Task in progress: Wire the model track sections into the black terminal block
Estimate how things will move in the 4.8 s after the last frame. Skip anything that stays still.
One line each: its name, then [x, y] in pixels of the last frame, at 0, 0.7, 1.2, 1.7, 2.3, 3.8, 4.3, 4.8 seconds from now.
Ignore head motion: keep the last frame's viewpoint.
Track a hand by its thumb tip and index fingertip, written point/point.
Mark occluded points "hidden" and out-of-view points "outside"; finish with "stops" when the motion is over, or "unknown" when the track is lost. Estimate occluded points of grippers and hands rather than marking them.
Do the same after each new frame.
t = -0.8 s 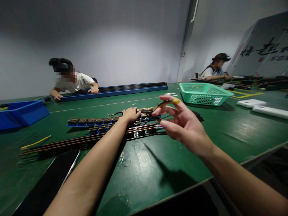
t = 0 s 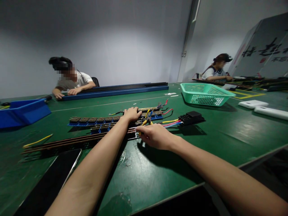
yellow and black pliers: [145, 124] [169, 103] [157, 115] [171, 104] [170, 102] [170, 107] [173, 101] [176, 115]
right hand: [141, 135]/[136, 132] [167, 96]/[168, 93] [157, 113]/[157, 115] [170, 97]/[170, 95] [168, 104]/[168, 94] [170, 97]/[169, 100] [165, 102]/[173, 86] [176, 117]/[179, 102]

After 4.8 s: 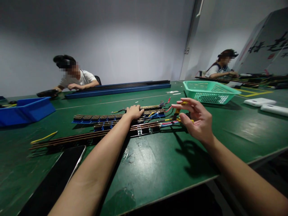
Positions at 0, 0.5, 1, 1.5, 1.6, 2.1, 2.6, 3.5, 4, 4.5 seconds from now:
yellow and black pliers: [179, 112] [195, 116] [179, 129] [171, 140] [172, 141] [172, 127] [176, 144] [158, 108] [147, 122] [144, 124]
black terminal block with colored wires: [200, 116] [200, 116] [200, 116] [192, 109] [193, 109] [197, 120] [197, 116] stops
right hand: [179, 114]/[182, 100] [206, 117]/[205, 101] [175, 132]/[166, 113] [179, 148]/[156, 140] [181, 150]/[158, 142] [165, 132]/[165, 121] [167, 147]/[167, 128] [154, 115]/[151, 101] [148, 128]/[136, 117] [147, 127]/[137, 119]

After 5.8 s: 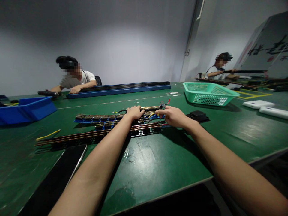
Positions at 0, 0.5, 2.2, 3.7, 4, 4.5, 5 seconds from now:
yellow and black pliers: [160, 112] [175, 99] [178, 102] [191, 133] [197, 134] [173, 133] [184, 135]
right hand: [167, 115]/[156, 112] [175, 98]/[175, 90] [180, 94]/[180, 97] [199, 139]/[205, 124] [203, 141]/[221, 126] [170, 146]/[163, 135] [178, 135]/[181, 141]

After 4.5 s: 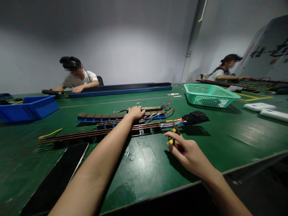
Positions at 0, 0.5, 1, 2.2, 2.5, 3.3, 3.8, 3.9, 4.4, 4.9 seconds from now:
yellow and black pliers: [174, 133] [184, 135] [182, 144] [150, 125] [161, 105] [150, 123] [174, 101] [182, 99] [174, 102] [169, 105]
right hand: [170, 146]/[163, 135] [178, 135]/[181, 141] [178, 151]/[175, 146] [143, 125]/[145, 126] [160, 95]/[158, 102] [144, 127]/[144, 128] [177, 87]/[174, 93] [181, 88]/[180, 93] [171, 95]/[171, 97] [163, 106]/[163, 109]

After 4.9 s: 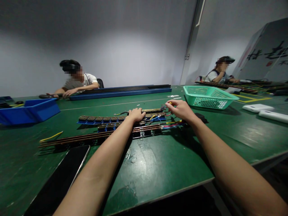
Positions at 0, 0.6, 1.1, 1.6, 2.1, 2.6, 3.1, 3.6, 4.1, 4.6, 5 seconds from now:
yellow and black pliers: [169, 107] [177, 102] [172, 104] [175, 100] [168, 106] [171, 105] [174, 101] [176, 103] [186, 112] [192, 131] [195, 135]
right hand: [163, 107]/[163, 111] [178, 92]/[177, 93] [172, 99]/[172, 96] [174, 99]/[175, 92] [164, 107]/[164, 105] [168, 101]/[169, 102] [170, 99]/[174, 93] [182, 92]/[179, 91] [200, 99]/[189, 101] [206, 137]/[201, 126] [211, 137]/[204, 128]

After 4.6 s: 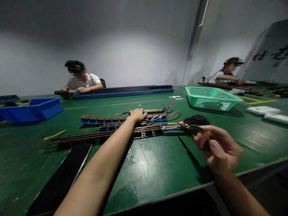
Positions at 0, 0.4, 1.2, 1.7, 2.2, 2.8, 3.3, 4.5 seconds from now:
yellow and black pliers: [194, 133] [197, 137] [174, 135] [175, 135] [185, 134] [176, 134] [181, 137] [193, 138]
black terminal block with colored wires: [196, 121] [196, 121] [196, 121] [196, 121] [196, 121] [194, 111] [196, 118] [199, 122]
right hand: [208, 139]/[203, 128] [214, 139]/[207, 130] [167, 147]/[166, 132] [170, 144]/[169, 135] [189, 127]/[182, 128] [170, 149]/[169, 145] [172, 139]/[178, 144] [216, 140]/[203, 132]

